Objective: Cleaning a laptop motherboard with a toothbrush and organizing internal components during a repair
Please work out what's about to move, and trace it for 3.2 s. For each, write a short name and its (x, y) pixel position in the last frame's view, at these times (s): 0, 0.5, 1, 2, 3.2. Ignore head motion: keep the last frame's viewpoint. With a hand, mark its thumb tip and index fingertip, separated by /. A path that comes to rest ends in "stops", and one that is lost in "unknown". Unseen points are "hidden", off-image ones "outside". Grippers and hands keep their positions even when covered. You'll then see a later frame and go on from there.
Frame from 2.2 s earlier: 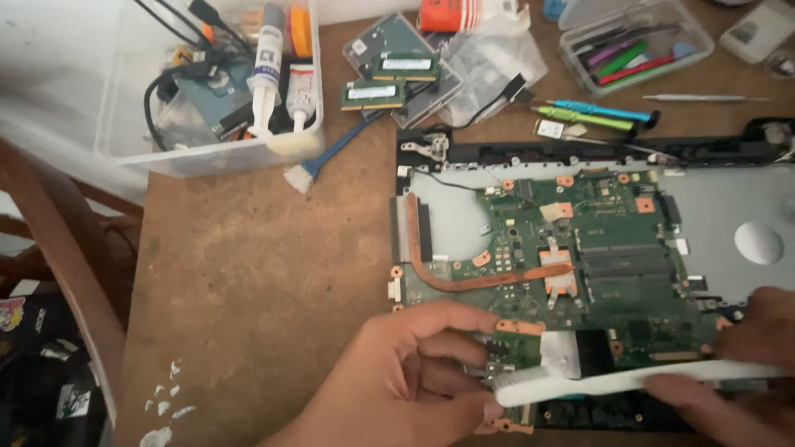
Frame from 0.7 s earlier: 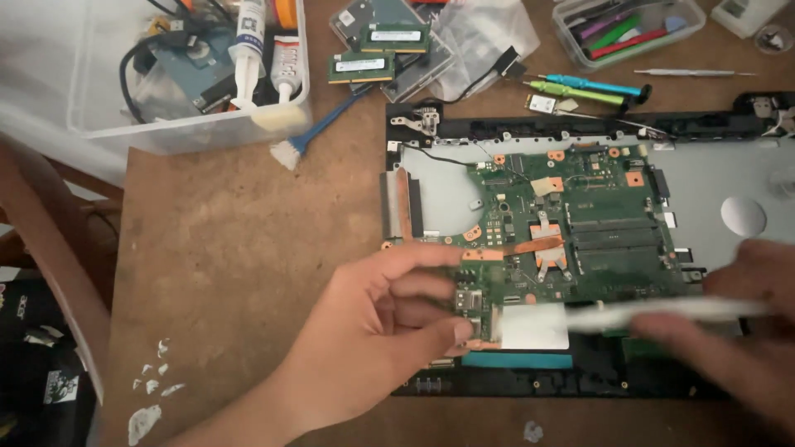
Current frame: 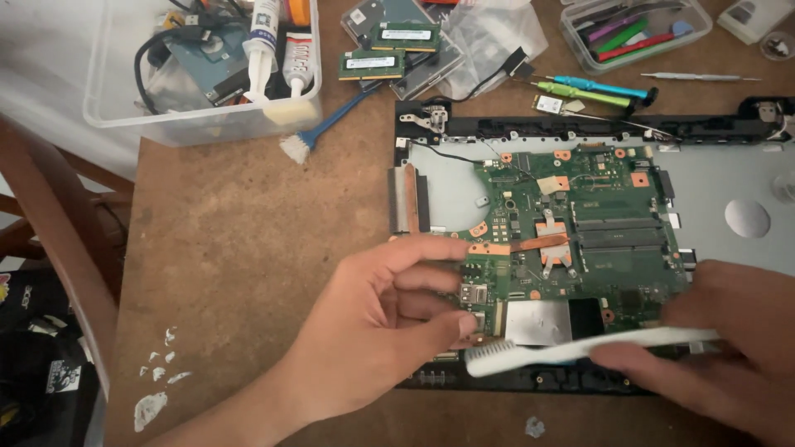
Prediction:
white toothbrush: (599, 344) (606, 334) (628, 324) (649, 292) (588, 316)
small green USB circuit board: (484, 296) (484, 295) (488, 296) (495, 310) (481, 280)
left hand: (475, 324)/(477, 258) (474, 323)/(478, 260) (476, 327)/(482, 264) (484, 342)/(494, 269) (472, 328)/(476, 237)
right hand: (611, 355)/(706, 368) (624, 340)/(702, 364) (634, 330)/(708, 355) (669, 294)/(702, 324) (602, 320)/(662, 329)

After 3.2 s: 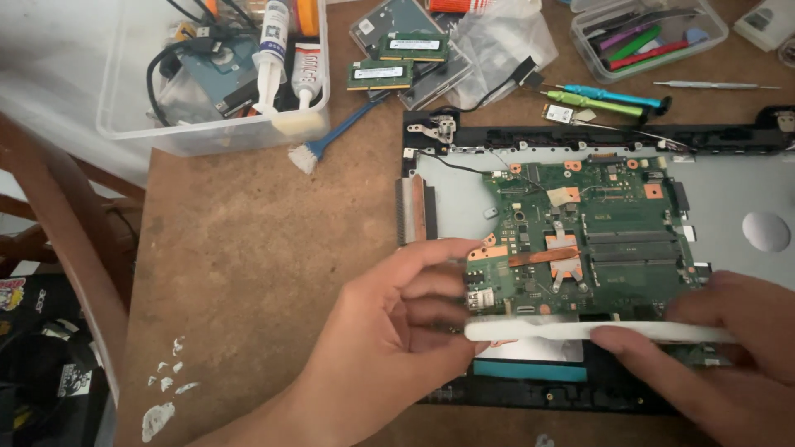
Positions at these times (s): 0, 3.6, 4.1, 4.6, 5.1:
white toothbrush: (599, 330) (683, 325) (650, 387) (650, 360) (661, 335)
small green USB circuit board: (489, 296) (531, 351) (529, 366) (530, 367) (528, 377)
left hand: (480, 344)/(484, 251) (491, 366)/(515, 339) (500, 392)/(505, 366) (500, 391)/(520, 342) (494, 395)/(521, 347)
right hand: (614, 335)/(676, 345) (724, 325)/(718, 332) (655, 382)/(702, 368) (666, 355)/(743, 377) (699, 325)/(736, 342)

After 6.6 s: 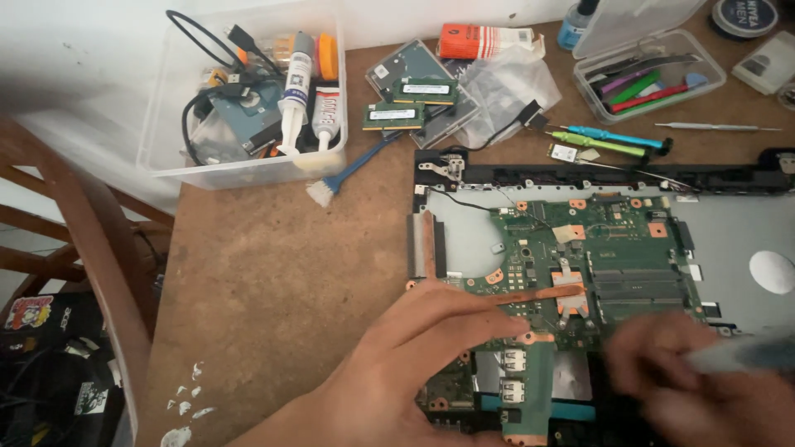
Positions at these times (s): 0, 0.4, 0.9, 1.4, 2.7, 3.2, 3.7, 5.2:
white toothbrush: (739, 355) (643, 393) (665, 346) (634, 365) (664, 339) (647, 350) hidden (632, 389)
small green USB circuit board: (527, 389) (517, 379) (518, 389) (520, 389) (519, 379) (519, 374) (520, 375) (507, 360)
left hand: (516, 441)/(519, 324) (508, 436)/(516, 321) (503, 445)/(518, 332) (508, 442)/(516, 327) (509, 442)/(509, 319) (509, 431)/(511, 320) (511, 435)/(510, 317) (510, 418)/(496, 304)
right hand: (643, 400)/(684, 390) (663, 401)/(729, 385) (697, 364)/(738, 366) (662, 379)/(718, 377) (684, 352)/(752, 365) (685, 358)/(716, 377) unknown

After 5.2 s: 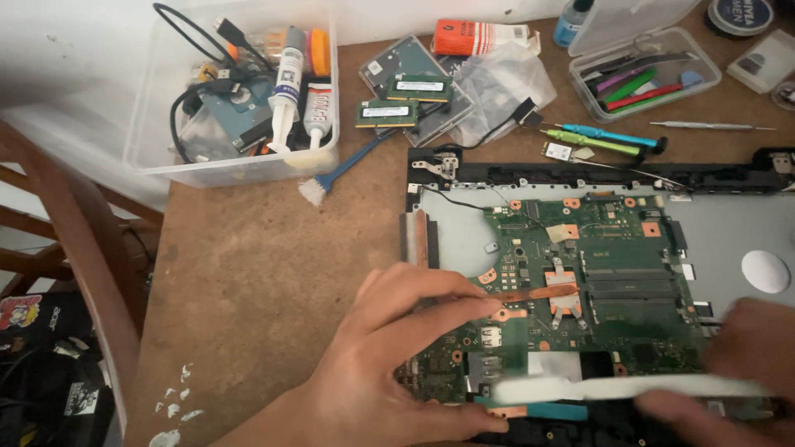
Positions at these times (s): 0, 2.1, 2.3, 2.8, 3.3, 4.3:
white toothbrush: (627, 387) hidden (638, 421) (637, 415) (636, 409) (619, 385)
small green USB circuit board: (503, 360) (516, 397) (524, 397) (511, 374) (498, 372) (513, 375)
left hand: (506, 420)/(492, 303) outside/(522, 344) outside/(524, 347) (497, 426)/(511, 311) (480, 432)/(495, 309) (500, 434)/(505, 308)

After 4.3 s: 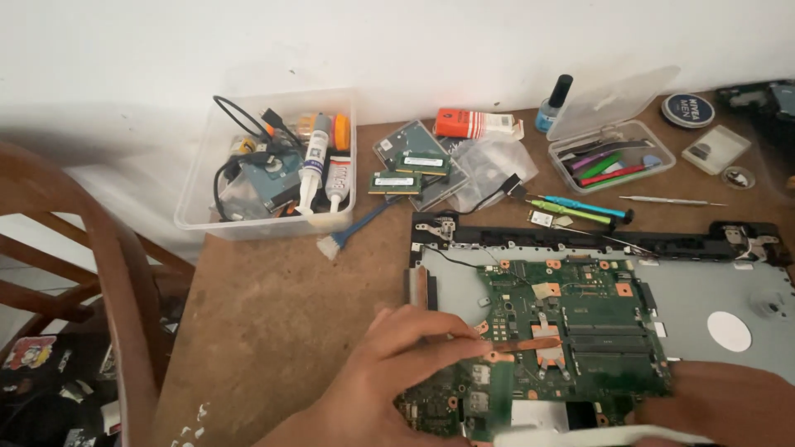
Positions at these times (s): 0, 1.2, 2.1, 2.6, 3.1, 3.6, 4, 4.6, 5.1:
white toothbrush: (609, 436) (610, 401) (620, 430) (625, 436) (629, 441) outside (636, 425) (642, 362) (638, 392)
small green USB circuit board: (491, 397) (484, 407) (490, 408) (493, 411) (497, 413) (496, 414) (501, 417) (497, 419) (490, 421)
left hand: outside/(485, 342) outside/(488, 357) outside/(490, 359) outside/(495, 364) outside/(495, 361) outside/(494, 360) outside/(499, 364) outside/(498, 374) outside/(494, 375)
right hand: (634, 440)/(634, 431) (649, 420)/(675, 438) (654, 439)/(675, 436) outside (670, 416)/(733, 428) outside outside (657, 388)/(707, 424) (649, 393)/(694, 436)

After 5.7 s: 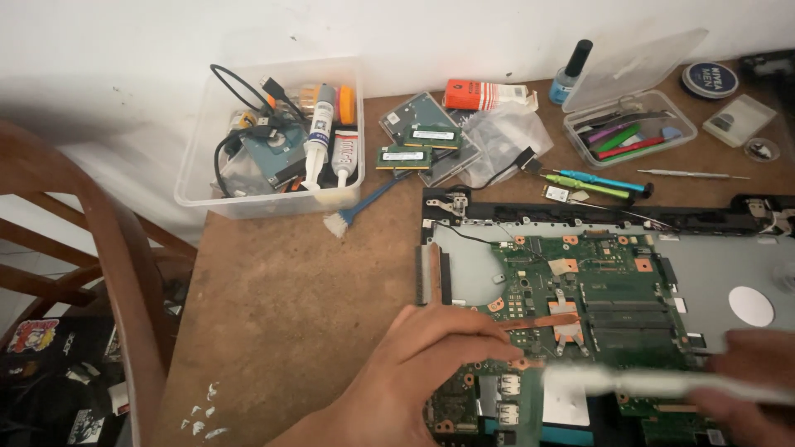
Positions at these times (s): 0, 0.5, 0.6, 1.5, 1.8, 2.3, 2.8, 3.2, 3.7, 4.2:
white toothbrush: (671, 384) (652, 438) (635, 418) (622, 392) (619, 414) (607, 407) (597, 420) (592, 410) (575, 412) (576, 408)
small green USB circuit board: (520, 407) (515, 387) (514, 384) (510, 378) (507, 373) (500, 364) (503, 370) (505, 374) (503, 376) (499, 370)
left hand: outside/(517, 352) outside/(509, 328) outside/(508, 327) (509, 441)/(500, 326) (503, 440)/(497, 320) (502, 430)/(494, 316) (503, 433)/(495, 323) (504, 440)/(498, 326) (500, 432)/(495, 328) (499, 431)/(491, 323)
right hand: (687, 378)/(723, 410) (671, 431)/(703, 431) (668, 419)/(674, 407) (643, 407)/(656, 403) (662, 415)/(648, 392) (644, 399)/(646, 392) (626, 416)/(641, 403) (623, 407)/(642, 403) (604, 417)/(639, 411) (605, 412)/(644, 408)

